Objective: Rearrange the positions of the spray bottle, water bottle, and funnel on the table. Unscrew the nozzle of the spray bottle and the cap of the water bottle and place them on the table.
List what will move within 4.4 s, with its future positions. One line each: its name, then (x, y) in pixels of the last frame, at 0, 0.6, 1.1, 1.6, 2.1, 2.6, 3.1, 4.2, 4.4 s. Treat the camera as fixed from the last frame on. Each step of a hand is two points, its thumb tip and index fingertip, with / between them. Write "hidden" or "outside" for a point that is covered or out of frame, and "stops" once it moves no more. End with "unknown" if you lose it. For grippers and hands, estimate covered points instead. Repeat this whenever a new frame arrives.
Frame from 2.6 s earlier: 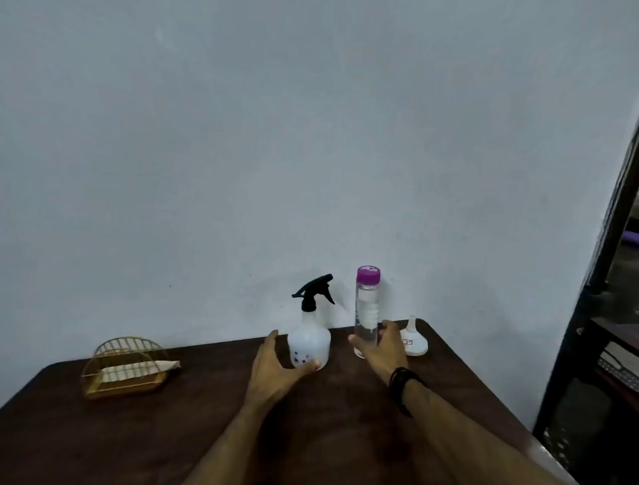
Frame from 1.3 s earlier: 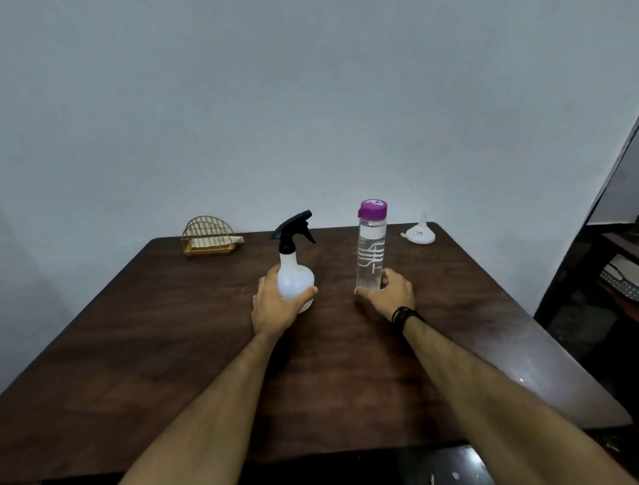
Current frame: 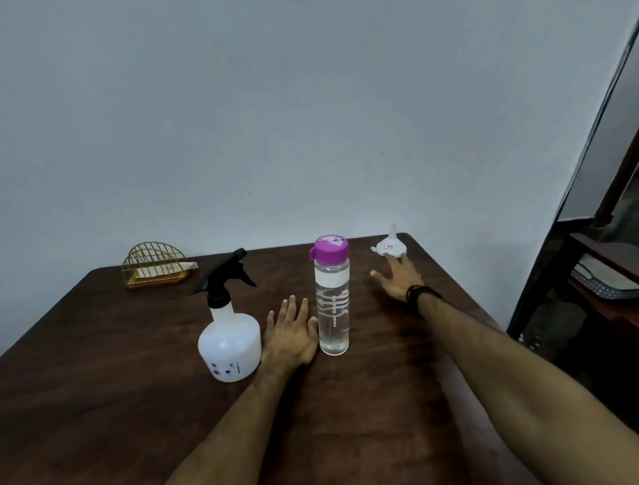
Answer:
white spray bottle body: (230, 346) (230, 346) (230, 346) (230, 346) (230, 346) (234, 342) (245, 341) (235, 342) (235, 340)
black spray nozzle with tube: (223, 277) (223, 277) (223, 277) (223, 277) (223, 277) (226, 278) (222, 278) (191, 243) (141, 197)
white plastic funnel: (390, 245) (388, 245) (373, 291) (383, 311) stops
left hand: (312, 316)/(305, 296) (312, 316)/(305, 293) (309, 326)/(300, 306) (304, 361)/(304, 339) (228, 277)/(179, 260) (234, 298)/(231, 289) (258, 290)/(224, 293) (222, 258)/(201, 252) (181, 212)/(158, 213)
right hand: (371, 272)/(384, 254) (370, 262)/(377, 250) (369, 315)/(363, 295) (385, 333)/(378, 305) (219, 363)/(258, 305) (206, 356)/(236, 313) (213, 360)/(246, 328) (198, 365)/(246, 326) (199, 365)/(246, 326)

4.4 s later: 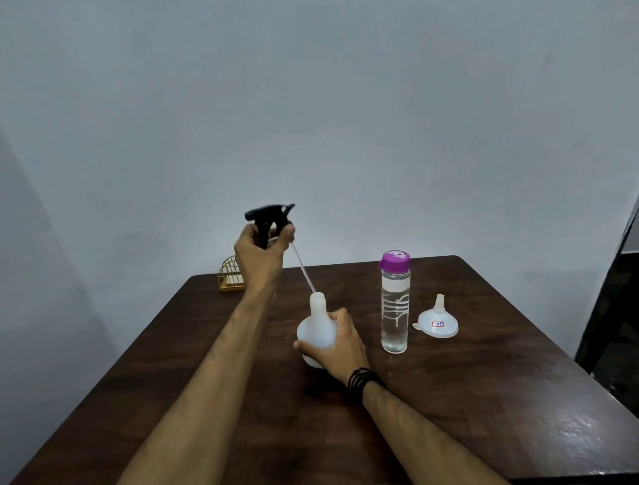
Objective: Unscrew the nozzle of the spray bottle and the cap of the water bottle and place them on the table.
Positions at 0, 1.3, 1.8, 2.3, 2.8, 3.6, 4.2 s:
white spray bottle body: (316, 331) (331, 336) (344, 344) stops
black spray nozzle with tube: (269, 219) (289, 339) stops
left hand: (291, 230)/(276, 230) (279, 341)/(269, 328) (335, 260)/(323, 260) (408, 262)/(399, 240) (412, 281)/(410, 242) (423, 282)/(413, 233) (420, 255)/(391, 251)
right hand: (295, 343)/(326, 320) (309, 347)/(341, 321) (377, 318)/(408, 307) (376, 323)/(397, 304) (376, 328)/(404, 313) stops

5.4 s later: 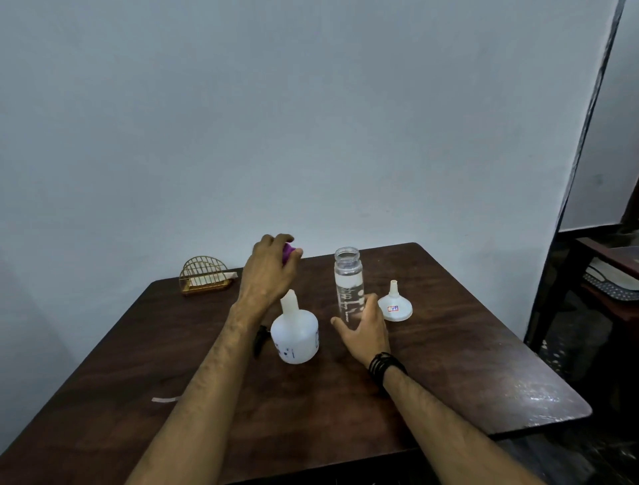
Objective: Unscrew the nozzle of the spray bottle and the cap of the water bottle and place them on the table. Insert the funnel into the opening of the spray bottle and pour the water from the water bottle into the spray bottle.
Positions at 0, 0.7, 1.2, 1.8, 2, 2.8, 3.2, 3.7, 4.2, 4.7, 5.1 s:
clear water bottle: (349, 287) (334, 302) (327, 314) (327, 314) (327, 314) (327, 314) (327, 314) (327, 314) (327, 314) (334, 302) (318, 260)
purple bottle cap: (288, 252) (251, 348) (240, 352) stops
white plastic funnel: (394, 305) (394, 305) (394, 305) (394, 305) (392, 317) (415, 337) (326, 295) (277, 268) (286, 278) stops
left hand: (298, 247)/(291, 236) (259, 345)/(250, 335) (298, 313)/(274, 301) (307, 319)/(293, 315) (307, 319)/(292, 316) (306, 319)/(292, 317) (307, 319)/(293, 320) (308, 321)/(292, 319) (310, 311)/(277, 296) (301, 292)/(292, 287) (299, 289)/(297, 285)
right hand: (332, 320)/(357, 304) (332, 322)/(358, 306) (328, 318)/(356, 307) (399, 305)/(387, 276) (391, 307)/(385, 299) (414, 353)/(421, 302) (325, 310)/(343, 303) (289, 280)/(291, 279) (303, 264)/(327, 240) (321, 282)/(339, 254) (335, 269)/(321, 237)

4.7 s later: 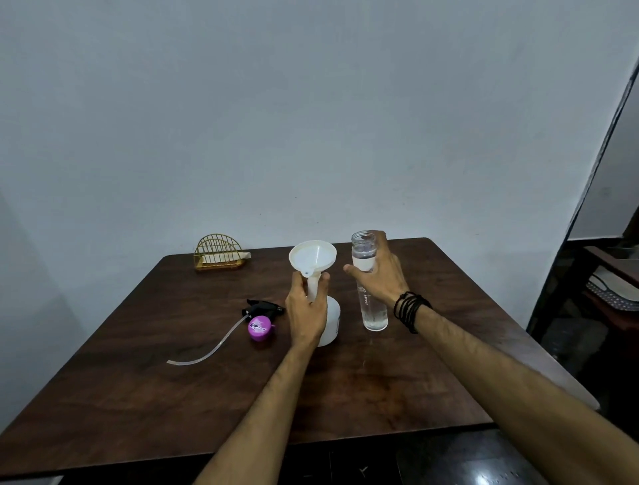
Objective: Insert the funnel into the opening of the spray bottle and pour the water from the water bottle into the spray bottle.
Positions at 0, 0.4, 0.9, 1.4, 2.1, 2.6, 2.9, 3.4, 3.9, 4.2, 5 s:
clear water bottle: (368, 282) (357, 240) (387, 237) (387, 232) (391, 228) (394, 226) (396, 223) (400, 221) (398, 220) (397, 218) (396, 215)
left hand: (325, 274)/(315, 268) (323, 270)/(320, 267) (327, 271)/(326, 273) (331, 273)/(332, 276) (331, 273)/(333, 276) (331, 274)/(333, 276) (331, 274)/(332, 280) (332, 274)/(334, 277) stops
right hand: (345, 266)/(364, 240) (360, 254)/(349, 221) (373, 246)/(342, 218) (373, 243)/(340, 219) (379, 240)/(345, 217) (382, 237)/(346, 215) (382, 234)/(347, 214) (384, 232)/(349, 214) (384, 234)/(349, 218) stops

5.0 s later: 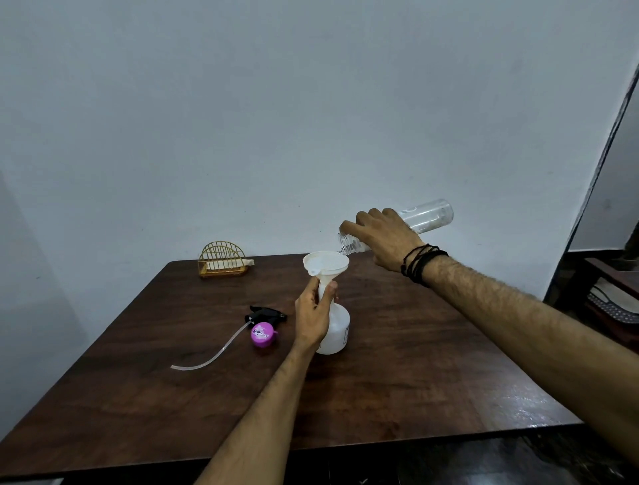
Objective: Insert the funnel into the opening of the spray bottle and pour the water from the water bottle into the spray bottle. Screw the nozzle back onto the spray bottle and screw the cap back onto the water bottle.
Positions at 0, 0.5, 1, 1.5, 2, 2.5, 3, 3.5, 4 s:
clear water bottle: (396, 225) (391, 213) (391, 225) (383, 287) (399, 290) (400, 284) stops
white plastic funnel: (326, 265) (324, 264) (324, 264) (327, 265) (328, 267) (329, 266) (331, 263) (378, 335) (390, 349)
left hand: (333, 281)/(335, 281) (333, 281)/(336, 282) (333, 281)/(336, 285) (333, 282)/(334, 285) (333, 281)/(334, 286) (334, 281)/(333, 281) (335, 285)/(334, 283) (333, 292)/(323, 277) (277, 309)/(265, 304)
right hand: (381, 246)/(350, 231) (368, 231)/(343, 229) (371, 241)/(339, 231) (358, 271)/(381, 245) (372, 281)/(404, 255) (369, 260)/(401, 231) (338, 273)/(337, 269) (374, 324)/(385, 301) (400, 343)/(399, 332)

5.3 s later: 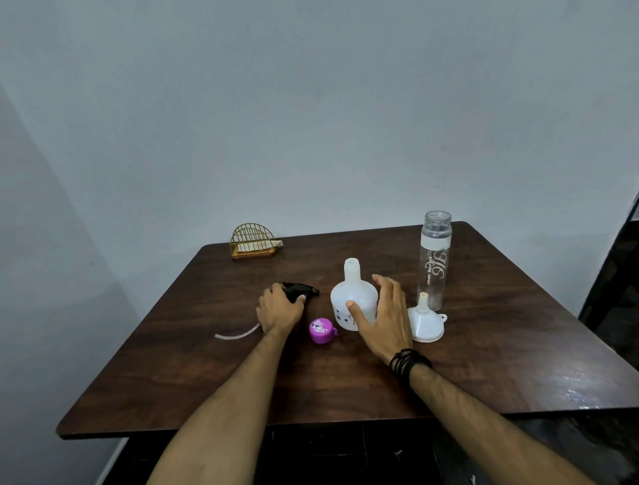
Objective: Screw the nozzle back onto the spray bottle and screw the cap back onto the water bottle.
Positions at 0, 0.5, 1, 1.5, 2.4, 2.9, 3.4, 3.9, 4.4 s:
black spray nozzle with tube: (297, 291) (296, 222) (295, 131) (306, 145) (357, 241) (353, 243) (359, 249) (354, 257) (355, 255)
left hand: (303, 295)/(282, 289) (296, 235)/(295, 232) (302, 153)/(303, 147) (310, 166)/(312, 160) (363, 262)/(359, 250) (362, 260)/(352, 251) (353, 262)/(348, 259) (345, 261)/(352, 260) (352, 262)/(358, 256)
right hand: (351, 303)/(374, 279) (358, 294)/(371, 277) (342, 241)/(340, 235) (347, 251)/(350, 243) (343, 274)/(344, 267) (345, 278)/(346, 272) (341, 281)/(345, 277) stops

